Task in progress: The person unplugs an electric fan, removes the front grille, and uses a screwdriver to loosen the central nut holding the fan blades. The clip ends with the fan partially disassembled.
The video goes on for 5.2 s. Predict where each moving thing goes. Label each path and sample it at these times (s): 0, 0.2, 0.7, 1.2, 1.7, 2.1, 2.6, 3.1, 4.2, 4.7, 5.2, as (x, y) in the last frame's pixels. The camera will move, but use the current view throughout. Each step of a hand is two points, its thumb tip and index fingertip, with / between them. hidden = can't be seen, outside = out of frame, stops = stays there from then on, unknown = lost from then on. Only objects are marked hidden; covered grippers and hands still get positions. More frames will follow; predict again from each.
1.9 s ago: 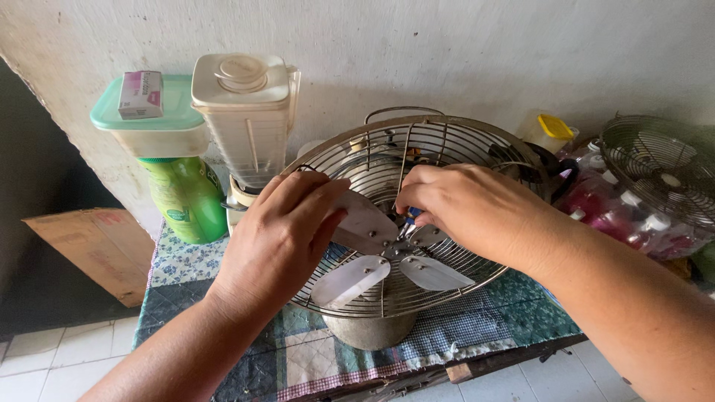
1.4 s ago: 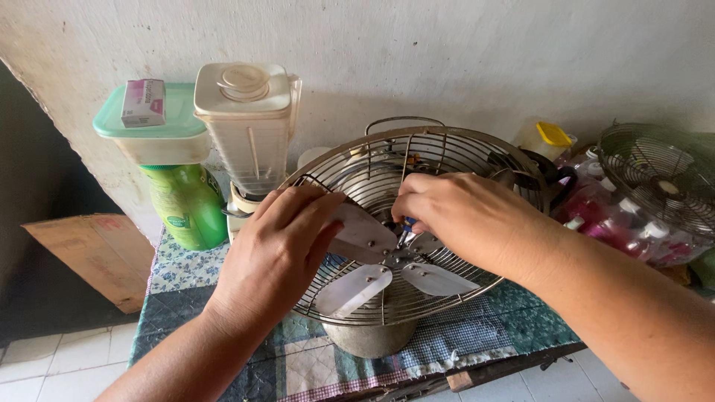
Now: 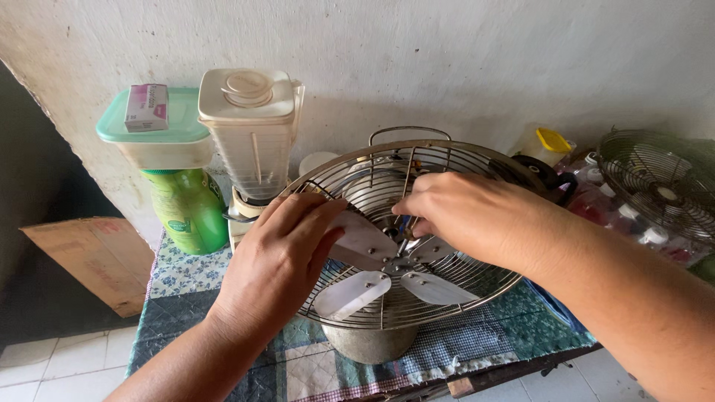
stubby screwdriver with blue and amber handle: (407, 228) (408, 229) (408, 229) (413, 226) (410, 226) (411, 228) (412, 224) (421, 223) stops
left hand: (338, 235)/(341, 203) (340, 234)/(342, 201) (338, 238)/(343, 205) (344, 236)/(348, 203) (344, 236)/(348, 205) (344, 235)/(346, 202) (344, 236)/(345, 204) (385, 299)/(362, 275) (401, 277)/(387, 264) (400, 275)/(385, 268) (399, 276)/(383, 270)
right hand: (436, 237)/(403, 217) (429, 234)/(396, 214) (409, 246)/(398, 219) (409, 238)/(410, 216) (406, 241)/(393, 222) (412, 248)/(403, 226) (408, 241)/(404, 219) (419, 239)/(408, 217) (417, 237)/(403, 218) (416, 238)/(406, 218) (408, 240)/(394, 219)

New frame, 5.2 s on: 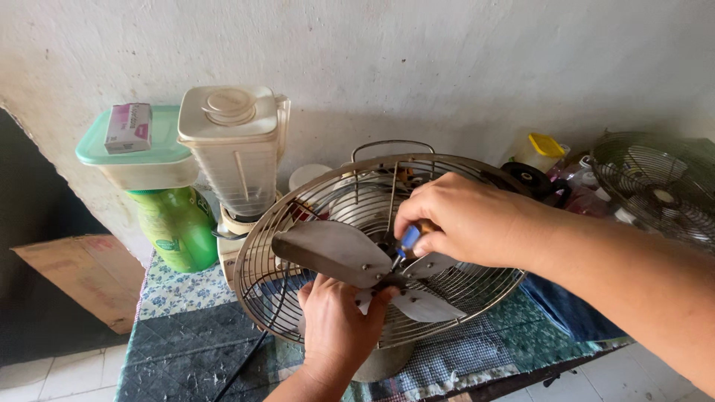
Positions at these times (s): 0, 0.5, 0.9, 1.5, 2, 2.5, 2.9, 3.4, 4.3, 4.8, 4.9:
right hand: (398, 256)/(384, 235) (407, 265)/(392, 242) (406, 260)/(398, 239) (404, 262)/(394, 220) (408, 253)/(394, 228) (396, 252)/(393, 226) (391, 239)/(405, 234) (407, 263)/(406, 236) (402, 263)/(409, 234) (424, 259)/(398, 247) (421, 260)/(394, 243)

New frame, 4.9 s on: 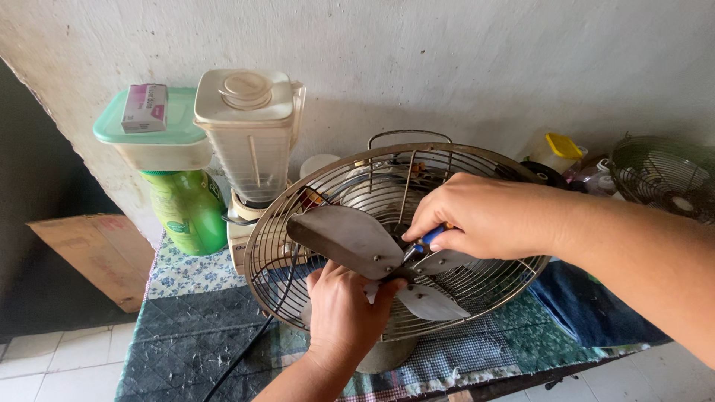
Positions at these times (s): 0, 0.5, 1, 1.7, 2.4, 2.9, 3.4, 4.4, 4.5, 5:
stubby screwdriver with blue and amber handle: (429, 238) (415, 246) (416, 241) (416, 246) (413, 245) (433, 239) (431, 234) (410, 234) (411, 234) (430, 231)
right hand: (432, 254)/(405, 236) (413, 261)/(418, 243) (406, 252)/(408, 234) (420, 263)/(417, 234) (411, 257)/(417, 235) (435, 256)/(416, 223) (421, 253)/(397, 229) (406, 249)/(393, 225) (413, 249)/(400, 225) (439, 244)/(421, 221)

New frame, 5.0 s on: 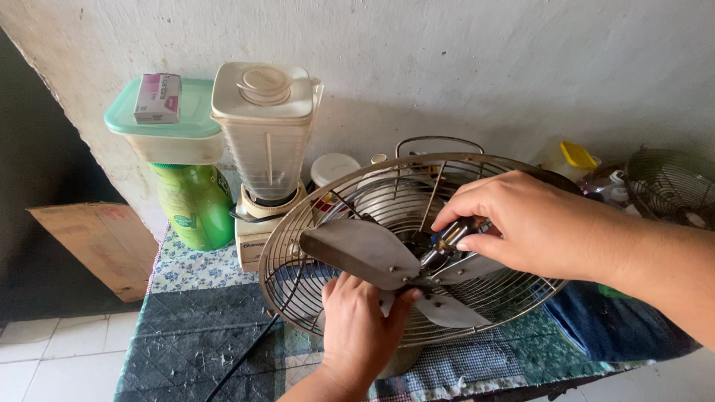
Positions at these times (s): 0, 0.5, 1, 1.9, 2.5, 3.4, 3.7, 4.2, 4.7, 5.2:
stubby screwdriver with blue and amber handle: (450, 238) (443, 240) (440, 241) (442, 246) (433, 248) (441, 244) (435, 240) (440, 243) stops
right hand: (460, 253)/(439, 228) (451, 254)/(431, 230) (459, 253)/(428, 228) (439, 261)/(414, 245) (446, 254)/(422, 243) (450, 264)/(426, 245) (455, 249)/(433, 227) (446, 252)/(427, 236) (437, 249)/(433, 238) (451, 249)/(426, 229)

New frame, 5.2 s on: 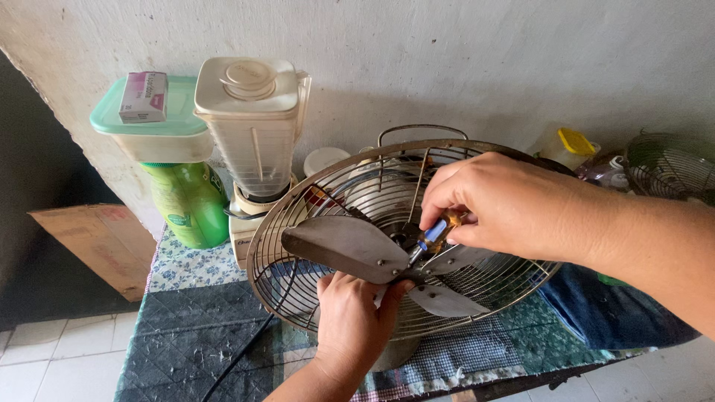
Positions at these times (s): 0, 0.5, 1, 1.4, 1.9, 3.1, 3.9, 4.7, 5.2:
right hand: (443, 242)/(419, 223) (438, 241)/(417, 226) (435, 240)/(415, 210) (439, 242)/(418, 221) (422, 237)/(415, 226) (430, 236)/(409, 208) (440, 242)/(420, 236) (438, 246)/(418, 237) (444, 239)/(419, 224)

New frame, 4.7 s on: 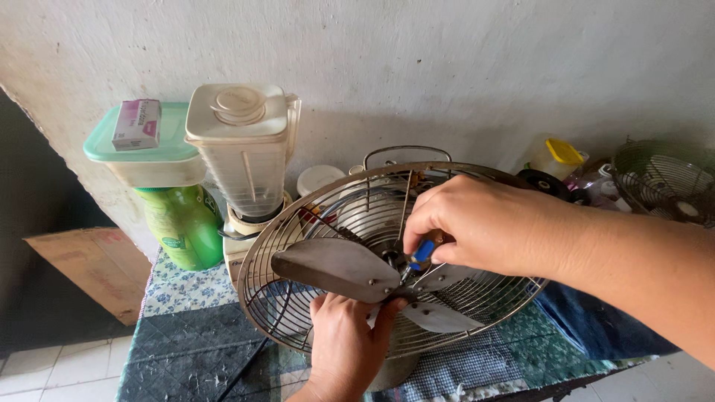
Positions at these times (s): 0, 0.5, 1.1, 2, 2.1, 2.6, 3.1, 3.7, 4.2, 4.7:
right hand: (428, 263)/(407, 254) (434, 255)/(409, 240) (423, 255)/(400, 251) (433, 264)/(409, 245) (433, 264)/(406, 250) (426, 263)/(417, 260) (428, 261)/(403, 253) (418, 258)/(389, 240) (437, 257)/(409, 252) (425, 267)/(414, 258)

